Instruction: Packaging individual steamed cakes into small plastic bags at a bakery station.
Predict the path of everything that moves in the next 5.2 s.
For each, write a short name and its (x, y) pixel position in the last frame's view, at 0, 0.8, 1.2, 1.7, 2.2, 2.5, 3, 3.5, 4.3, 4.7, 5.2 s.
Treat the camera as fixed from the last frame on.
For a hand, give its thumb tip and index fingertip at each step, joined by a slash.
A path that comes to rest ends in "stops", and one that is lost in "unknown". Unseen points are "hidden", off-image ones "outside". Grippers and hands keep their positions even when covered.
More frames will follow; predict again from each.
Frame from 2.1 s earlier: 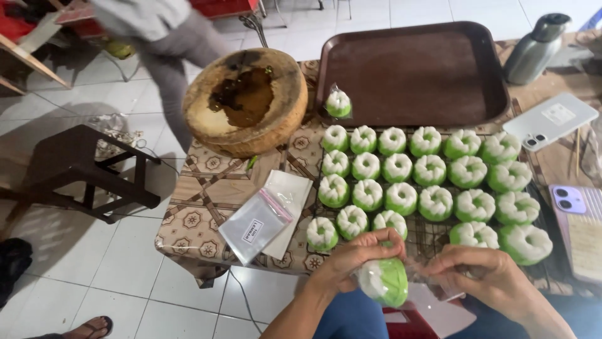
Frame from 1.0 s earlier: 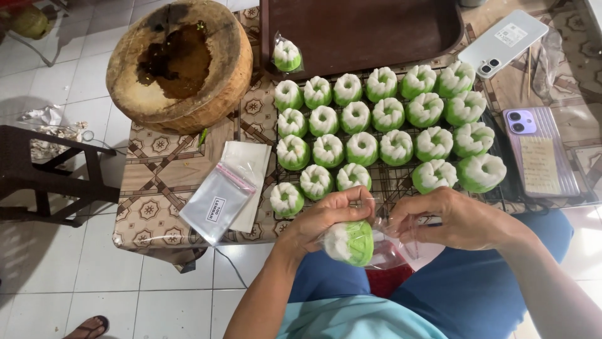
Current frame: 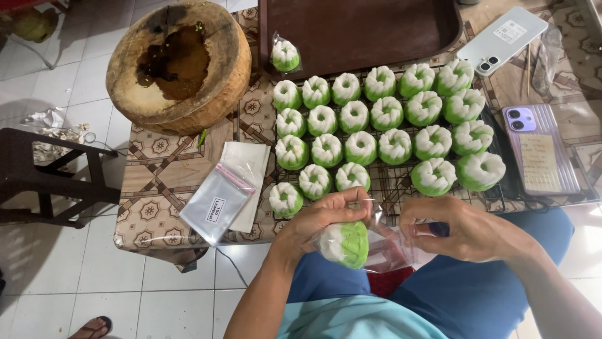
green and white cake in a clear plastic bag: (344, 244) (348, 247) (349, 242) (363, 241) (366, 237) (367, 240) (367, 243) (365, 240) (326, 218) (338, 219) (345, 222)
left hand: (367, 214)/(364, 212) (371, 219)/(369, 217) (367, 211)/(365, 212) (371, 208)/(368, 214) (367, 202)/(369, 207) (368, 206)/(367, 213) (368, 211)/(368, 215) (365, 208)/(364, 215) (321, 190)/(323, 191) (328, 189)/(330, 194) (333, 194)/(333, 199)
right hand: (415, 238)/(414, 243) (404, 238)/(408, 248) (418, 230)/(417, 231) (404, 220)/(410, 199) (415, 209)/(410, 211) (399, 207)/(398, 203) (399, 197)/(398, 200) (397, 201)/(391, 200) (345, 157)/(341, 149) (370, 180)/(367, 177) (368, 185)/(364, 185)

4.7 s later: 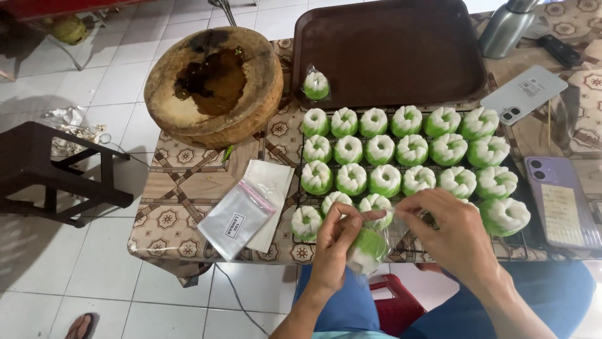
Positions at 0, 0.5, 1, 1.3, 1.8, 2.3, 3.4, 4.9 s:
green and white cake in a clear plastic bag: (367, 250) (372, 253) (374, 256) (375, 260) (373, 255) (384, 294) (364, 275) (410, 269)
thin clear adhesive backing strip: hidden hidden hidden hidden (435, 207) (478, 191) hidden hidden
left hand: (360, 219)/(361, 224) (363, 224)/(362, 229) (367, 228)/(369, 235) (369, 228)/(369, 234) (364, 223)/(366, 228) (393, 261)/(391, 259) (369, 238)/(366, 244) (390, 234)/(386, 232)
right hand: (400, 214)/(398, 211) (398, 219)/(393, 218) (396, 215)/(395, 215) (407, 210)/(403, 213) (468, 192)/(468, 192) (520, 146)/(515, 155) (542, 147)/(529, 137) (446, 237)/(429, 236)

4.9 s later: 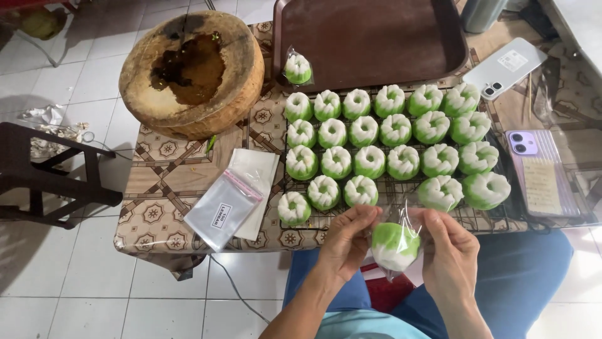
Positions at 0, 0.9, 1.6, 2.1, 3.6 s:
green and white cake in a clear plastic bag: (395, 247) (406, 256) (404, 259) (406, 261) (413, 222)
left hand: (375, 214)/(372, 212) (407, 245)/(404, 236) (396, 230)/(402, 241) (397, 232)/(402, 246) (402, 229)/(403, 200)
right hand: (430, 213)/(414, 213) (422, 217)/(415, 216) (414, 215)/(418, 200) (421, 229)/(404, 227) (439, 228)/(421, 201)

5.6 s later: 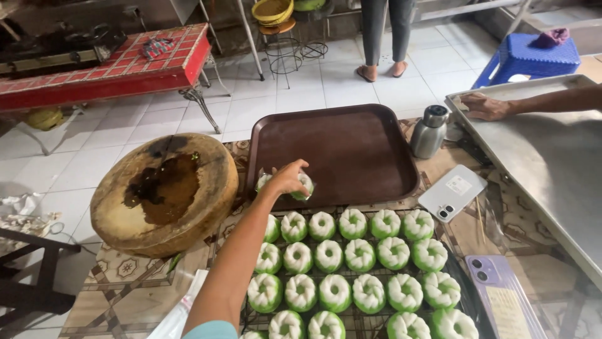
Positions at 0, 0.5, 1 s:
green and white cake in a clear plastic bag: (301, 186) (301, 189) (296, 207)
left hand: (307, 195)/(308, 164) (314, 193)/(305, 149) (270, 264)/(264, 228)

